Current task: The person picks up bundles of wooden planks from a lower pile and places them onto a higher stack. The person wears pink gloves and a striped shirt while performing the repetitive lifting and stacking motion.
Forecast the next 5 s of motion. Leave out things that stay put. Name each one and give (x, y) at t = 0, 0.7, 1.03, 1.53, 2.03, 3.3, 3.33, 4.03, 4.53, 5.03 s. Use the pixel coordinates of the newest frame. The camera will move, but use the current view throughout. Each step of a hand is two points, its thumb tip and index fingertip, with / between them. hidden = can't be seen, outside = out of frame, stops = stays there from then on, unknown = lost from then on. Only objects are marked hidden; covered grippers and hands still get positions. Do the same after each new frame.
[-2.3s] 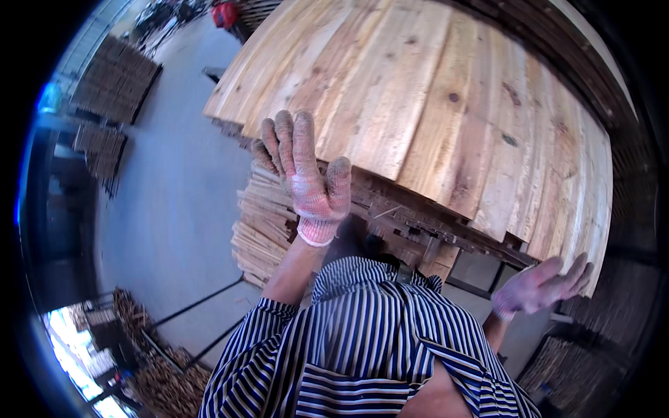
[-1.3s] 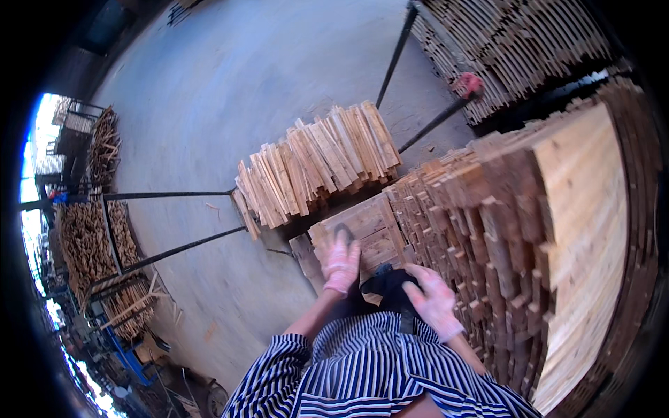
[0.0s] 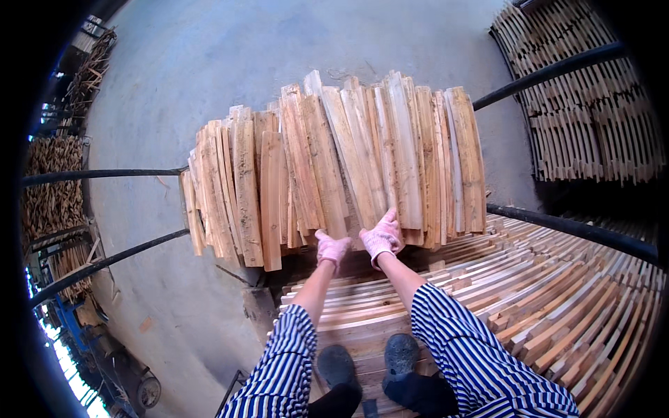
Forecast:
bundle of wooden planks: (353, 167) (345, 179) (331, 202) (286, 235) (272, 251) hidden hidden hidden hidden hidden
left hand: (352, 239)/(321, 232) (342, 260)/(343, 244) (347, 269)/(366, 263) (271, 245)/(283, 236) (265, 275)/(291, 261) unknown
right hand: (362, 231)/(395, 206) (373, 235)/(382, 202) (344, 278)/(369, 235) (365, 248)/(394, 222) (383, 212)/(400, 195) unknown

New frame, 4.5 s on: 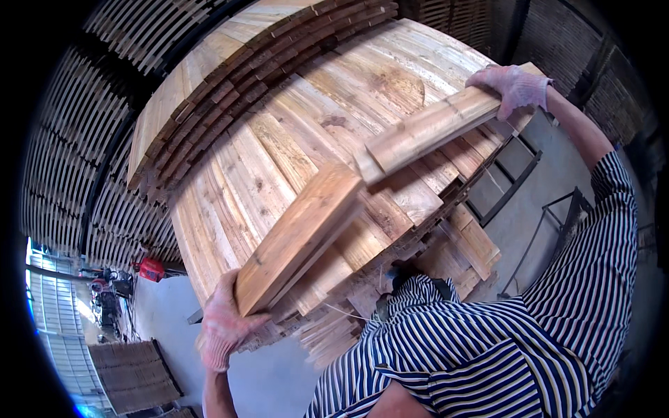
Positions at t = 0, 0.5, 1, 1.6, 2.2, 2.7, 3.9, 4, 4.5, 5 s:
bundle of wooden planks: (293, 246) (290, 255) (283, 239) (235, 137) (242, 134) (242, 138) (242, 138) (242, 138) hidden hidden
small bundle of pale planks: (444, 123) (442, 142) (440, 111) (349, 65) (349, 68) (349, 53) (349, 53) (349, 53) hidden hidden
left hand: (271, 317)/(238, 272) (260, 316)/(234, 276) (249, 296)/(227, 251) (221, 173)/(210, 147) (219, 185)/(208, 156) (218, 144)/(218, 137) (318, 247)/(271, 219) (277, 294)/(227, 284) (398, 410)/(399, 413) (443, 386)/(451, 385)
right hand: (504, 116)/(469, 83) (499, 124)/(460, 96) (489, 94)/(451, 68) (383, 59)/(354, 46) (372, 65)/(340, 57) (312, 80)/(318, 50) (444, 59)/(441, 42) (442, 57)/(439, 40) (437, 32)/(435, 21) (435, 186)/(433, 173)

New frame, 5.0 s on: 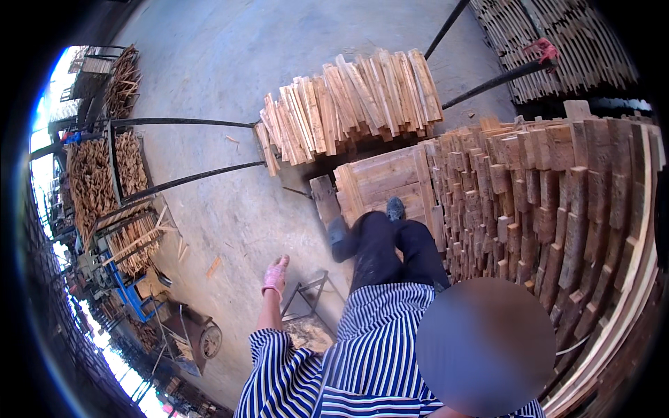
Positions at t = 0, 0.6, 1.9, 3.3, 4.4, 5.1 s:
bundle of wooden planks: (311, 117) (311, 117) (311, 117) (321, 119) (302, 139) (351, 183)
left hand: (287, 256)/(281, 258) (218, 176)/(206, 185) (301, 130)/(292, 134) (322, 113)/(308, 106) (290, 140)/(294, 135) (326, 183)/(335, 180)
right hand: (506, 329)/(511, 327) (432, 247)/(433, 244) (370, 200)/(390, 187) (317, 146)/(334, 141) (302, 145)/(305, 144) (332, 202)/(352, 199)

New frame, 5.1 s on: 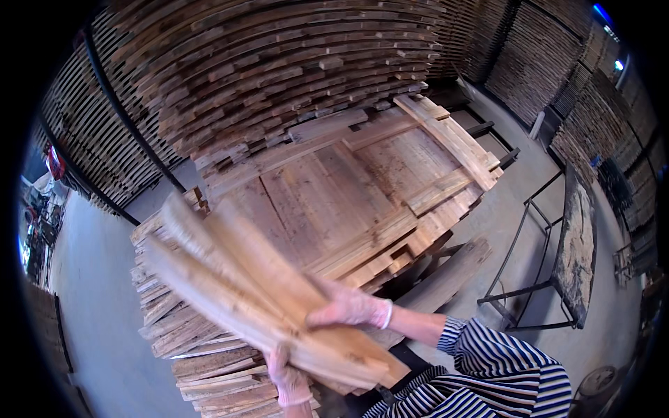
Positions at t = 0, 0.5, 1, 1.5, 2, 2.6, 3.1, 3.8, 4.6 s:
bundle of wooden planks: (270, 293) (431, 166) (434, 156) stops
short wooden plank: (328, 125) (328, 125) (309, 131) (330, 157) (338, 182) stops
bundle of wide wooden planks: hidden hidden hidden (220, 388) (220, 388) (219, 369) (221, 398) (258, 393) (270, 397)
left hand: (278, 347)/(276, 329) (427, 152)/(410, 150) (367, 238)/(338, 223) (367, 238)/(339, 233) (284, 337)/(260, 348) (230, 370)/(239, 391) (245, 416)/(251, 407) (277, 401)/(274, 399) (270, 413)/(275, 403)
right hand: (307, 323)/(298, 278) (435, 150)/(437, 127) (316, 139)/(304, 127) (336, 141)/(311, 143) (351, 241)/(316, 239) (248, 345)/(260, 339) (264, 404)/(267, 390) (265, 380)/(269, 381) (276, 405)/(263, 393)

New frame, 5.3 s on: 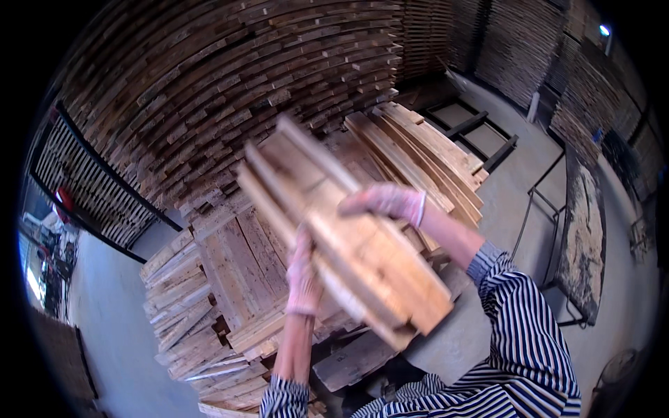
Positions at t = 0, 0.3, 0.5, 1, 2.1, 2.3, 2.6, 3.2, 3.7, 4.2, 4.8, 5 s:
bundle of wide wooden planks: (343, 230) (348, 194) (344, 213) stops
bundle of wooden planks: outside outside outside outside outside outside (221, 402) (298, 168) (309, 127) stops
left hand: (304, 226)/(313, 220) (350, 202)/(346, 188) (371, 271)/(359, 253) outside outside outside outside/(244, 411) (283, 184)/(268, 162) (287, 321)/(251, 311) outside outside outside
right hand: (342, 209)/(336, 212) (354, 178)/(360, 156) (397, 162)/(387, 149) (307, 402)/(297, 387) outside/(282, 415) outside outside/(241, 401) (320, 155)/(314, 152) (342, 131)/(351, 100) (285, 379)/(259, 353) (299, 403)/(311, 392) outside/(320, 416)

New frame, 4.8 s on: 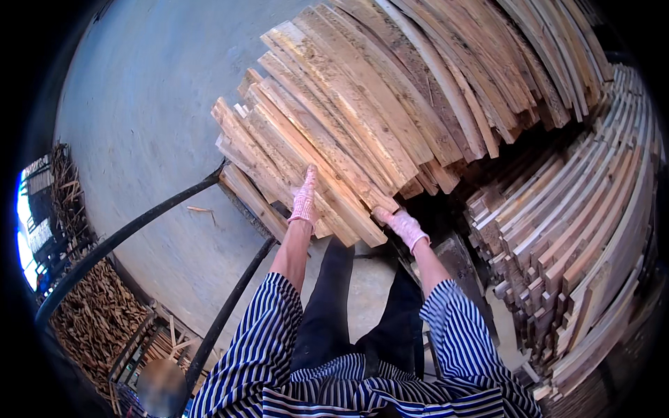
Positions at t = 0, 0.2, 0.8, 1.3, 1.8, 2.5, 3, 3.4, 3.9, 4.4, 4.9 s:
bundle of wooden planks: (319, 162) (299, 179) (279, 170) (267, 187) (368, 255) hidden hidden (623, 329) hidden hidden hidden
bundle of wooden planks: hidden hidden hidden hidden hidden hidden hidden (339, 193) (339, 193) (304, 167) (302, 190)
left hand: (310, 170)/(310, 174) (277, 186)/(299, 185) (269, 174)/(288, 172) (255, 185)/(277, 181) (310, 257)/(321, 237) unknown
right hand: (376, 209)/(386, 210) (356, 239)/(354, 239) (386, 229)/(343, 246) (343, 227)/(317, 244) (379, 312)/(384, 224) unknown

